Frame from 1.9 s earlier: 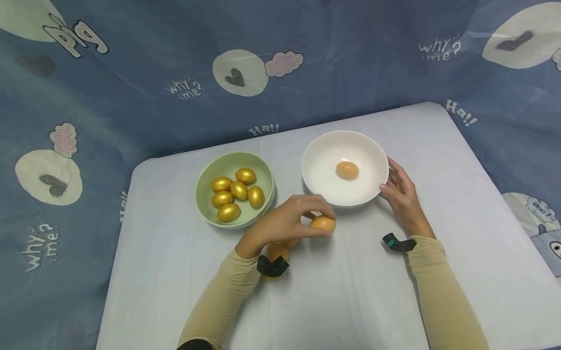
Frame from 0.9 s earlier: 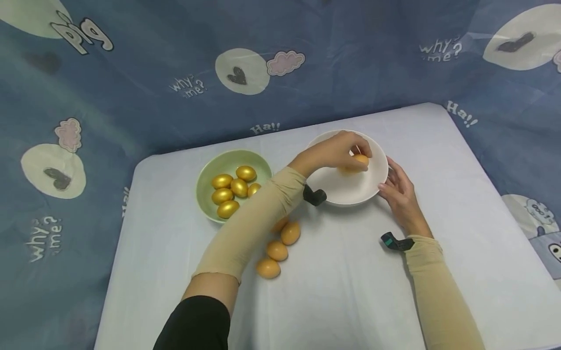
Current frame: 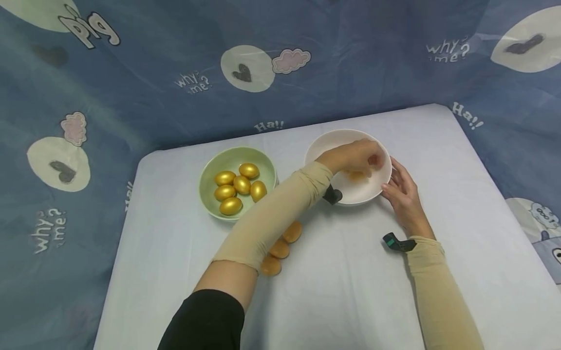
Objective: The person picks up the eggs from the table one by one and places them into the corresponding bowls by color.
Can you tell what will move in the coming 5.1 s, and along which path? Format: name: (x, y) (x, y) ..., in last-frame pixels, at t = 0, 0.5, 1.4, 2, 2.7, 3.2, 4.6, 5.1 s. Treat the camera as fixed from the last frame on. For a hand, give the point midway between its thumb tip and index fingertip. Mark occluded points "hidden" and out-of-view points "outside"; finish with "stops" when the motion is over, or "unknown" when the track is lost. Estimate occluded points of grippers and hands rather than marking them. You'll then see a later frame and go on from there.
brown egg: (270, 265) (270, 265) (270, 265) (266, 264) (269, 264) (268, 264) (282, 219) (301, 189)
left hand: (364, 171) (362, 171) (285, 226) (260, 260) (265, 266) (265, 265) (277, 222) (295, 193)

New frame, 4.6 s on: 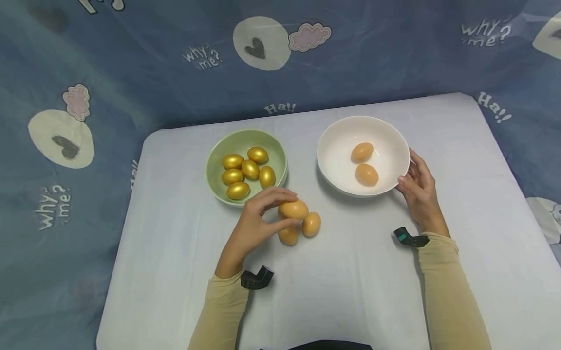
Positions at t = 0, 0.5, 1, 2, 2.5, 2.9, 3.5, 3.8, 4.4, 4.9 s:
brown egg: (294, 209) (316, 180) (347, 150) (389, 152) (384, 157) (376, 158) (364, 160) stops
left hand: (288, 213) (309, 183) (344, 151) (384, 152) (376, 160) (376, 158) (363, 161) (338, 175) (308, 229) (308, 230)

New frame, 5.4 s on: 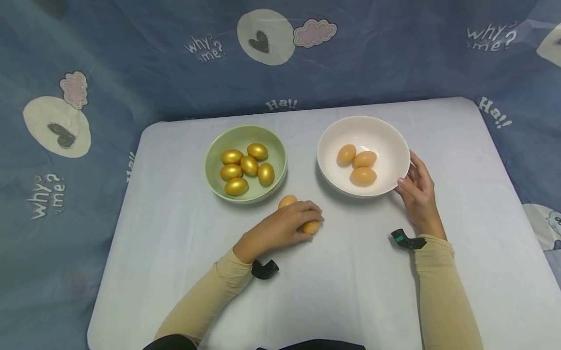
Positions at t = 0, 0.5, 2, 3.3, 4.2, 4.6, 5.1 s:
brown egg: (310, 225) (315, 213) (372, 142) (368, 147) stops
left hand: (309, 229) (313, 216) (370, 146) (360, 149) (323, 184) (281, 224) (277, 235)

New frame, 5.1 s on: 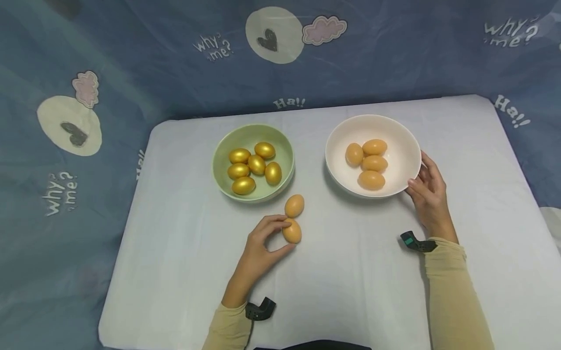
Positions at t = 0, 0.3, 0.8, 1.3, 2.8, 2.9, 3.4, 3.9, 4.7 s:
brown egg: (292, 230) (293, 230) (292, 231) (290, 222) (381, 146) (387, 143) (399, 146) (398, 157) (383, 161)
left hand: (284, 235) (289, 234) (287, 234) (285, 224) (377, 149) (384, 146) (396, 149) (388, 160) (368, 143)

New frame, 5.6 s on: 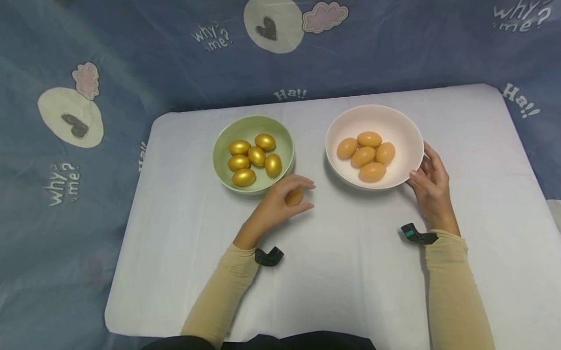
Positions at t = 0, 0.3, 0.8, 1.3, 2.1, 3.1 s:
brown egg: (294, 196) (290, 205) (283, 215) (293, 208) (365, 152) (395, 140)
left hand: (305, 196) (291, 205) (281, 216) (291, 210) (362, 154) (389, 144)

